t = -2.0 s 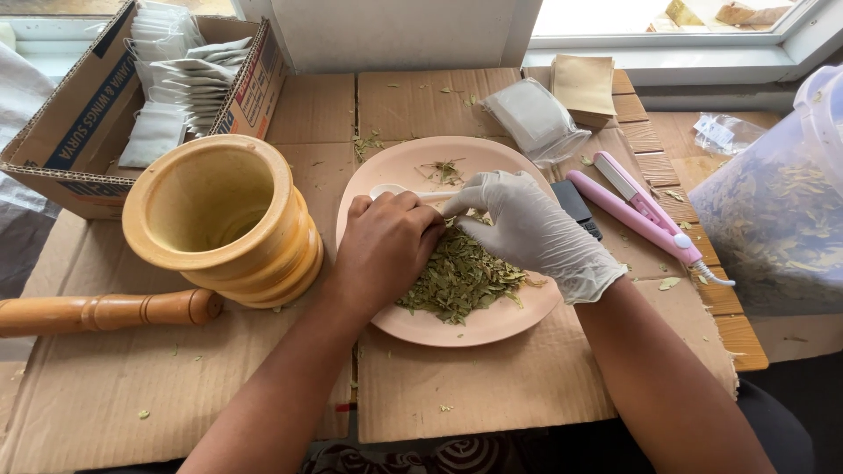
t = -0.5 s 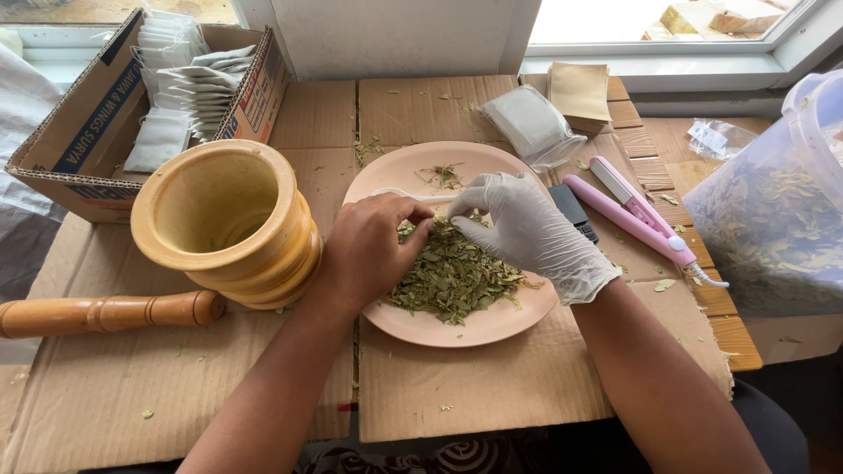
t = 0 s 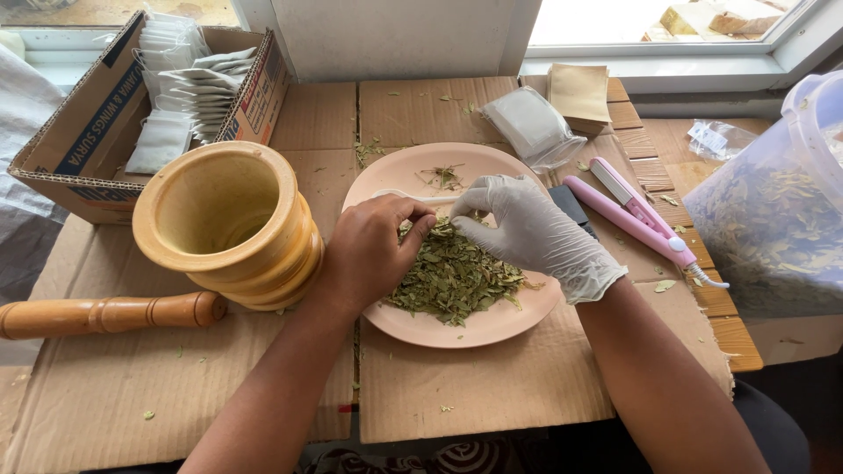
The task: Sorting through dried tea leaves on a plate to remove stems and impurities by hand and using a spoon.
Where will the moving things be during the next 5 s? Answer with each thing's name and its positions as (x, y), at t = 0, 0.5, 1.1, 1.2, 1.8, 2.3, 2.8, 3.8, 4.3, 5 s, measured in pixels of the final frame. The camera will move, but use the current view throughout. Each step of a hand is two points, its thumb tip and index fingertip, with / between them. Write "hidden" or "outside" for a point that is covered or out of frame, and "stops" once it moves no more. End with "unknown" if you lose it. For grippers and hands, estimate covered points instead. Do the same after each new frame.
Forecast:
left hand: (429, 213)/(432, 217) (440, 214)/(446, 211) (433, 214)/(428, 178) (438, 214)/(433, 177) (433, 217)/(425, 179) (435, 214)/(426, 186) (400, 230)/(422, 213) (381, 238)/(391, 257) (384, 237)/(390, 249) (421, 219)/(421, 220)
right hand: (456, 225)/(456, 229) (448, 220)/(449, 225) (449, 226)/(447, 214) (441, 229)/(437, 221) (446, 221)/(425, 194) (452, 192)/(440, 185) (460, 209)/(447, 197) (450, 223)/(432, 219) (429, 263)/(415, 261) (440, 227)/(444, 232)

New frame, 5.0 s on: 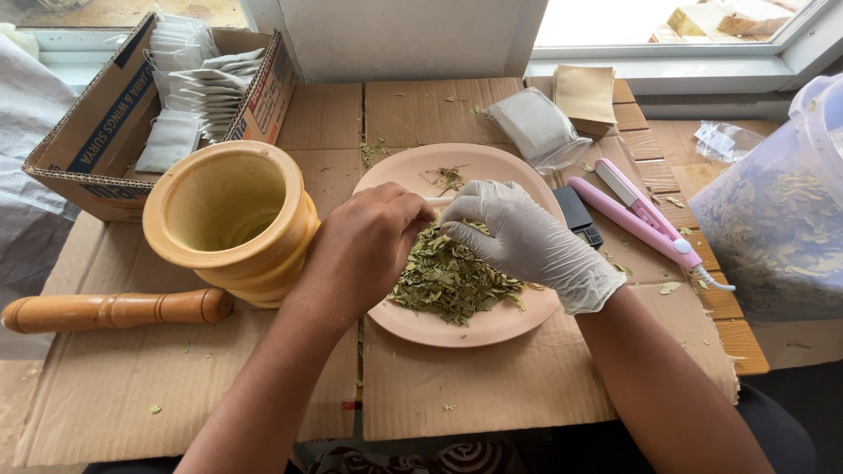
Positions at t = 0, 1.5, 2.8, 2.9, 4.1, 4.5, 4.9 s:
left hand: (425, 220)/(425, 221) (440, 213)/(432, 172) (431, 250)/(428, 249) (431, 246)/(428, 242) (419, 277)/(426, 233) (412, 263)/(421, 249) (422, 254)/(434, 238)
right hand: (443, 228)/(448, 233) (443, 215)/(436, 208) (472, 197)/(461, 178) (472, 200)/(459, 180) (495, 275)/(472, 230) (492, 253)/(472, 236) (485, 243)/(462, 222)

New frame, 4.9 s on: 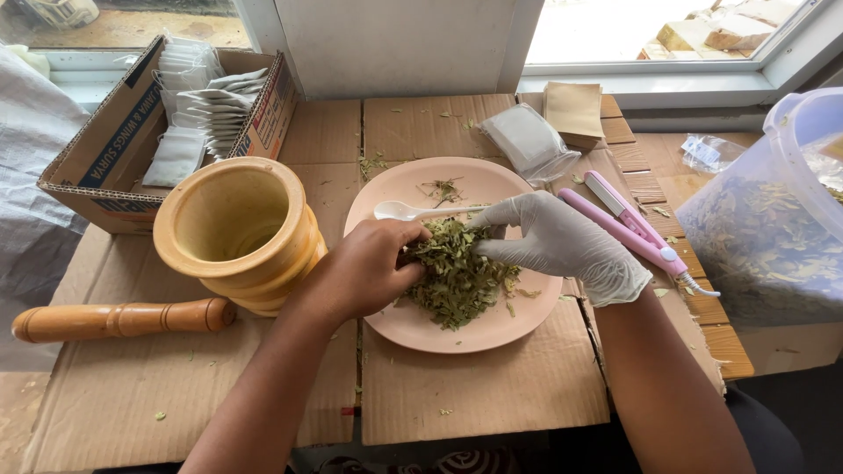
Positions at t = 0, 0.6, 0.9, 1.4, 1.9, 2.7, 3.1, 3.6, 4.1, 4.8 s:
left hand: (418, 263)/(430, 247) (415, 268)/(429, 236) (456, 269)/(457, 230) (457, 241)/(466, 214) (446, 235)/(446, 235) (434, 226)/(428, 228) (442, 230)/(433, 225) (439, 229)/(431, 233) (432, 224)/(434, 212) (448, 239)/(451, 226)
right hand: (478, 252)/(457, 233) (476, 253)/(457, 242) (473, 249)/(453, 238) (465, 255)/(455, 250) (462, 259)/(448, 252) (453, 237)/(446, 227) (455, 227)/(452, 223) (452, 227)/(449, 220) (455, 203)/(445, 206) (459, 195)/(442, 189)

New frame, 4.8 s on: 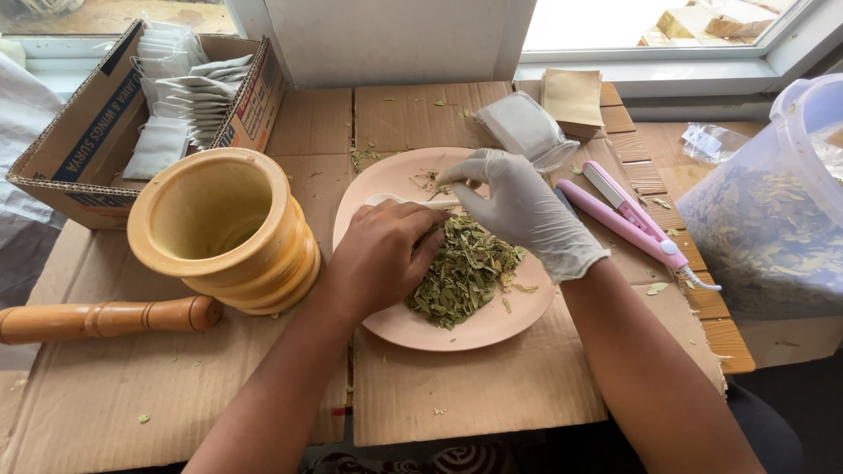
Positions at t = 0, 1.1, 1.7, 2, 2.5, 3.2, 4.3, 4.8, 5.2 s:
left hand: (442, 232)/(445, 219) (431, 226)/(438, 223) (413, 207)/(411, 205) (407, 204)/(407, 203) (410, 206)/(410, 206) (414, 208)/(412, 206) (413, 238)/(419, 222) (411, 236)/(410, 205) (401, 226)/(421, 196)
right hand: (453, 186)/(435, 181) (440, 234)/(426, 183) (443, 244)/(422, 207) (431, 226)/(424, 211) (438, 210)/(430, 197) (442, 209)/(432, 203) (448, 206)/(432, 194) (434, 229)/(416, 228) (444, 230)/(434, 227)

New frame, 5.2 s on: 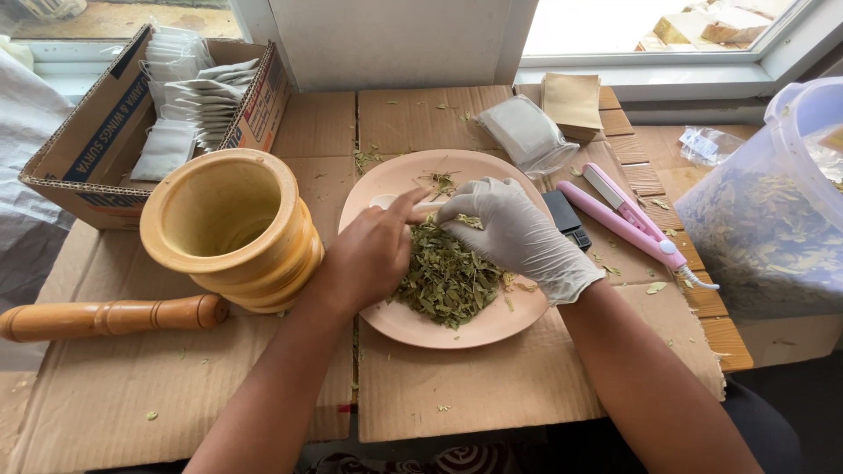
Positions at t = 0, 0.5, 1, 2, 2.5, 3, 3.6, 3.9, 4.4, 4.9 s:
left hand: (404, 225)/(424, 196) (426, 229)/(436, 212) (427, 214)/(423, 219) (428, 247)/(425, 246) (428, 228)/(422, 230) (429, 227)/(423, 230) (417, 220)/(422, 223) (423, 221)/(424, 221) (434, 238)/(432, 233) (435, 279)/(430, 272)
right hand: (447, 229)/(437, 226) (441, 224)/(432, 220) (441, 215)/(434, 211) (451, 194)/(446, 181) (442, 232)/(431, 223) (437, 229)/(432, 228) (433, 229)/(434, 221) (431, 223)/(436, 222) (449, 202)/(447, 180) (449, 223)/(438, 214)

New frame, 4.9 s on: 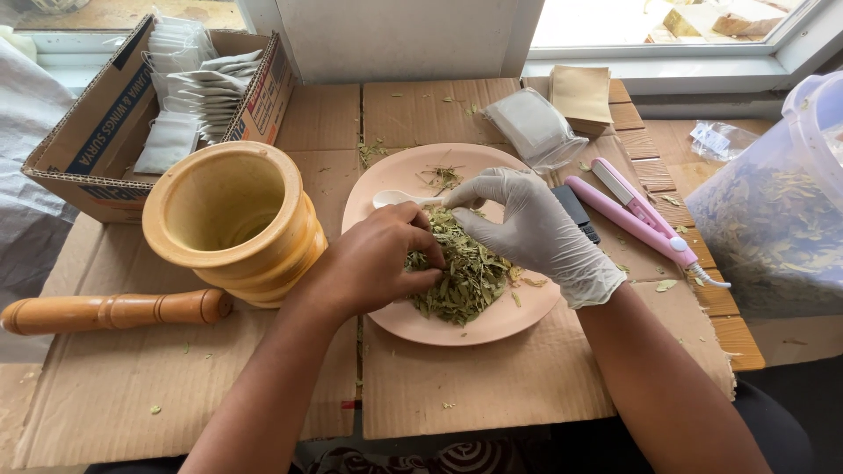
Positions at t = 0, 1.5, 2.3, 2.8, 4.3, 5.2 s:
left hand: (440, 275)/(435, 267) (428, 219)/(423, 199) (428, 226)/(426, 204) (430, 221)/(421, 203) (447, 268)/(438, 266) (450, 228)/(455, 226)
right hand: (455, 218)/(444, 208) (437, 224)/(429, 211) (450, 180)/(437, 163) (441, 221)/(432, 219) (473, 268)/(467, 262) (465, 247)/(453, 237)

